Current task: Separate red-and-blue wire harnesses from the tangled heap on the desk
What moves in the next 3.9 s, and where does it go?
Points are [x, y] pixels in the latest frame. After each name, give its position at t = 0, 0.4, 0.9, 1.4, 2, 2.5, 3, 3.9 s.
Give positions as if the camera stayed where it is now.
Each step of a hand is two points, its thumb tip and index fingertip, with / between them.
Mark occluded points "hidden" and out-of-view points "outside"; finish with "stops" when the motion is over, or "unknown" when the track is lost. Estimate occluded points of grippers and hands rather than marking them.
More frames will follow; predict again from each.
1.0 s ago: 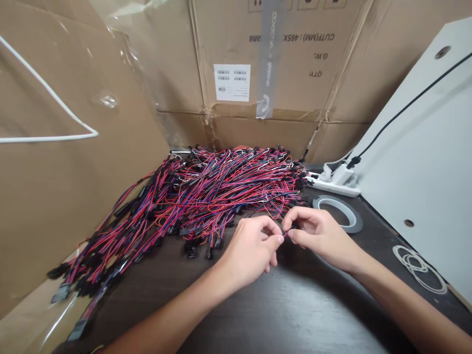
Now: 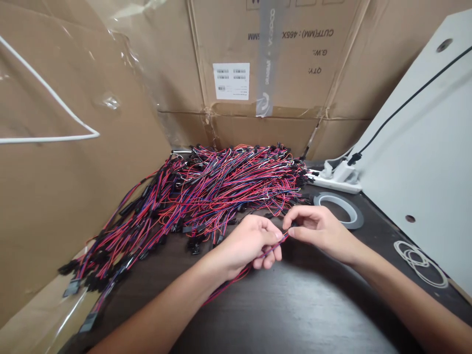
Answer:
red-and-blue wire harness: [280, 241] [286, 235] [283, 231] [280, 232] [284, 238] stops
left hand: [284, 235]/[280, 244] [283, 236]/[289, 248] [279, 234]/[281, 239] [274, 231]/[281, 244] [281, 234]/[278, 252] [281, 234]/[284, 247] [277, 230]/[282, 233] [276, 232]/[283, 242]
right hand: [289, 233]/[287, 232] [298, 220]/[297, 221] [286, 230]/[284, 230] [285, 232]/[279, 238] [289, 235]/[286, 243] [291, 236]/[286, 242] [293, 230]/[295, 237] [291, 229]/[291, 236]

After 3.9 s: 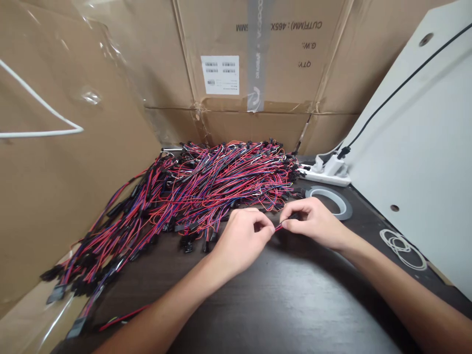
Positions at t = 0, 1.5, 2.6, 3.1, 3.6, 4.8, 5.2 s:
right hand: [283, 224]/[282, 230] [285, 229]/[287, 232] [287, 234]/[284, 238] [286, 238]/[288, 236] [285, 237]/[293, 239] [277, 227]/[282, 240] [278, 227]/[287, 235]

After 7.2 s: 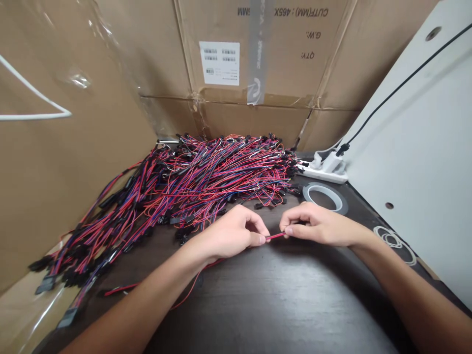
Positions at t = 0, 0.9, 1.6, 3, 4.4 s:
left hand: [265, 241]/[270, 245] [264, 241]/[268, 247] [265, 238]/[268, 244] [264, 233]/[263, 240] [262, 229]/[261, 236]
right hand: [282, 232]/[287, 241] [281, 241]/[280, 249] [272, 238]/[279, 246] [280, 200]/[265, 207] [276, 235]/[277, 245]

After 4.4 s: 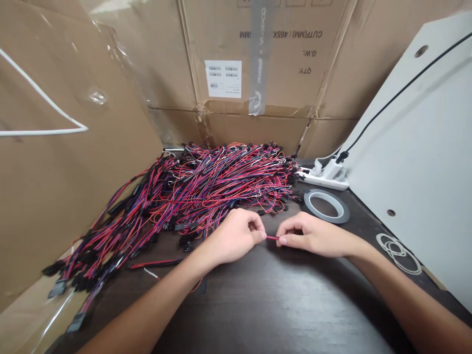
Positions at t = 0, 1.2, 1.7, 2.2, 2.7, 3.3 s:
left hand: [264, 235]/[263, 243] [273, 237]/[272, 242] [276, 236]/[266, 238] [271, 237]/[270, 244] [274, 245]/[278, 250] [273, 239]/[271, 244]

